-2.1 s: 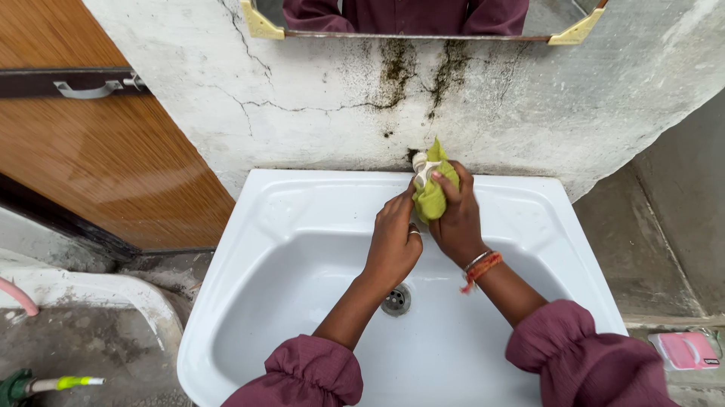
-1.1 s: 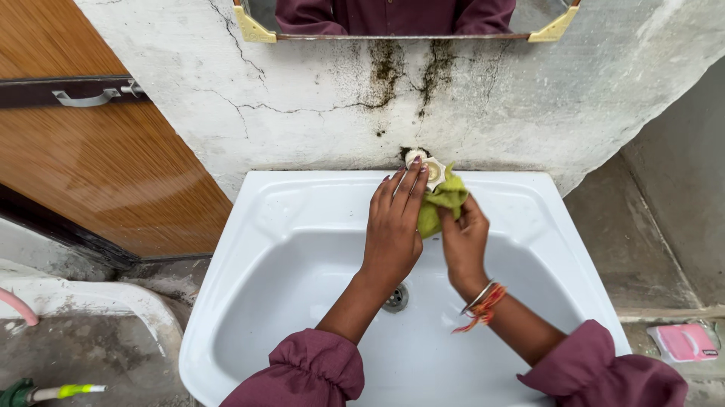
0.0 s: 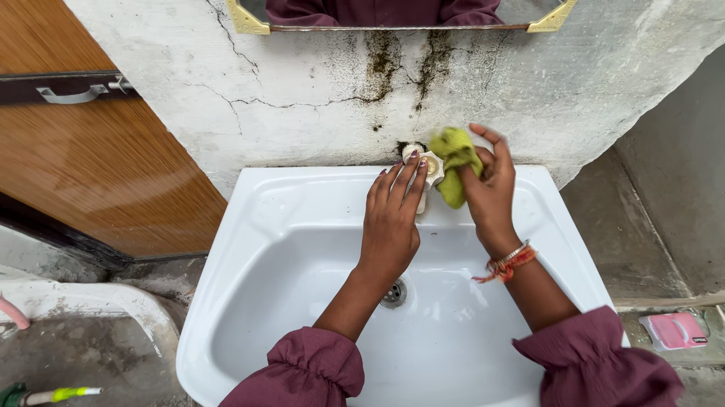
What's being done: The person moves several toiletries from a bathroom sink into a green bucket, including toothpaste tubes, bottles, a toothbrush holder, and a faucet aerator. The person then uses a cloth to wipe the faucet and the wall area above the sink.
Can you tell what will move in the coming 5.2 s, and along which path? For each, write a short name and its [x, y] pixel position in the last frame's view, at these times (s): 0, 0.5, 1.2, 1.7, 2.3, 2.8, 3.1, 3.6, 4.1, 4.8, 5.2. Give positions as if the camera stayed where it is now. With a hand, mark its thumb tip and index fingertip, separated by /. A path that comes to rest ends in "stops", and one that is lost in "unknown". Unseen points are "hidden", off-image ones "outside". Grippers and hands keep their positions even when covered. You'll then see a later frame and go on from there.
green cloth: [455, 162] [449, 170] [434, 158] [435, 160] [394, 156] [397, 143] [419, 166] [411, 163] [413, 166] [408, 163] [422, 171]
left hand: [398, 213]/[422, 164] [401, 214]/[423, 164] [399, 206]/[421, 163] [402, 207]/[416, 175] [378, 202]/[370, 143] [381, 199]/[380, 144] [391, 201]/[383, 151] [391, 207]/[384, 153] [394, 206]/[385, 155] [389, 206]/[383, 152] [383, 211]/[380, 153]
right hand: [456, 161]/[462, 142] [455, 163]/[443, 167] [449, 156]/[430, 152] [445, 161]/[436, 144] [403, 168]/[408, 156] [399, 160]/[410, 147] [406, 189]/[400, 158] [403, 186]/[410, 158] [405, 186]/[411, 155] [397, 160]/[412, 157] [425, 145]/[417, 147]

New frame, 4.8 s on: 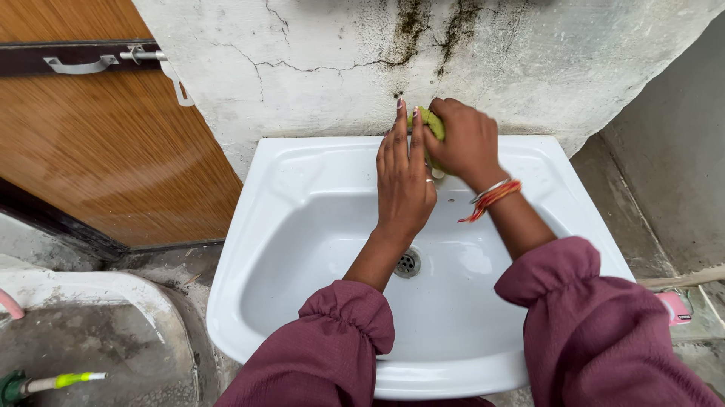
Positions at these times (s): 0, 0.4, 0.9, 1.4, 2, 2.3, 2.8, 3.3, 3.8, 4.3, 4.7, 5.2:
green cloth: [431, 127] [443, 135] [434, 127] [428, 127] [445, 131] [422, 120] [441, 128] [450, 140] [454, 161] [463, 151] [453, 169] [460, 169]
left hand: [416, 165]/[414, 109] [409, 172]/[411, 110] [409, 167]/[410, 106] [407, 167]/[406, 111] [413, 162]/[405, 112] [412, 168]/[411, 114] [414, 167]/[416, 115] [412, 168]/[412, 114] [411, 180]/[441, 127] stops
right hand: [420, 123]/[434, 121] [447, 109]/[438, 112] [417, 112]/[425, 120] [421, 131]/[427, 120] [445, 112]/[443, 116] [415, 123]/[427, 126] [425, 125]/[431, 119] [467, 101]/[447, 117] [474, 125]/[451, 140] [478, 123]/[462, 146] [473, 135]/[452, 148] [473, 152]/[460, 150]

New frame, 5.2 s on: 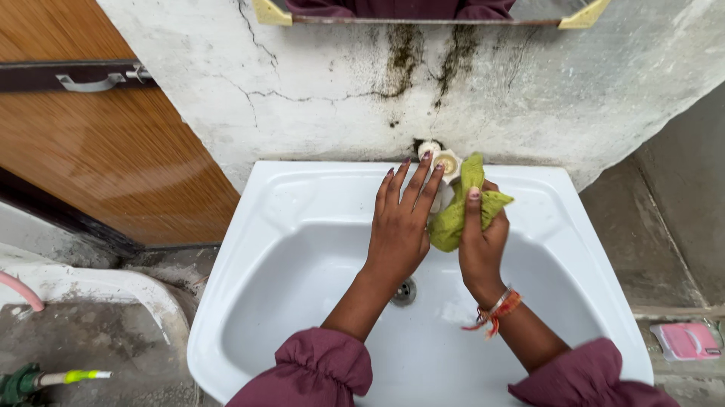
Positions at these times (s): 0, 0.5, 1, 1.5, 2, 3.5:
green cloth: [461, 208] [446, 214] [445, 207] [442, 219] [447, 217] [452, 215]
left hand: [413, 216]/[438, 165] [424, 209]/[436, 165] [406, 216]/[440, 165] [406, 217]/[434, 167] [408, 217]/[436, 168] [396, 220]/[421, 162]
right hand: [475, 193]/[463, 187] [449, 217]/[442, 205] [482, 168]/[445, 163] [460, 188]/[435, 183] [460, 172]/[435, 167] [481, 188]/[459, 180]

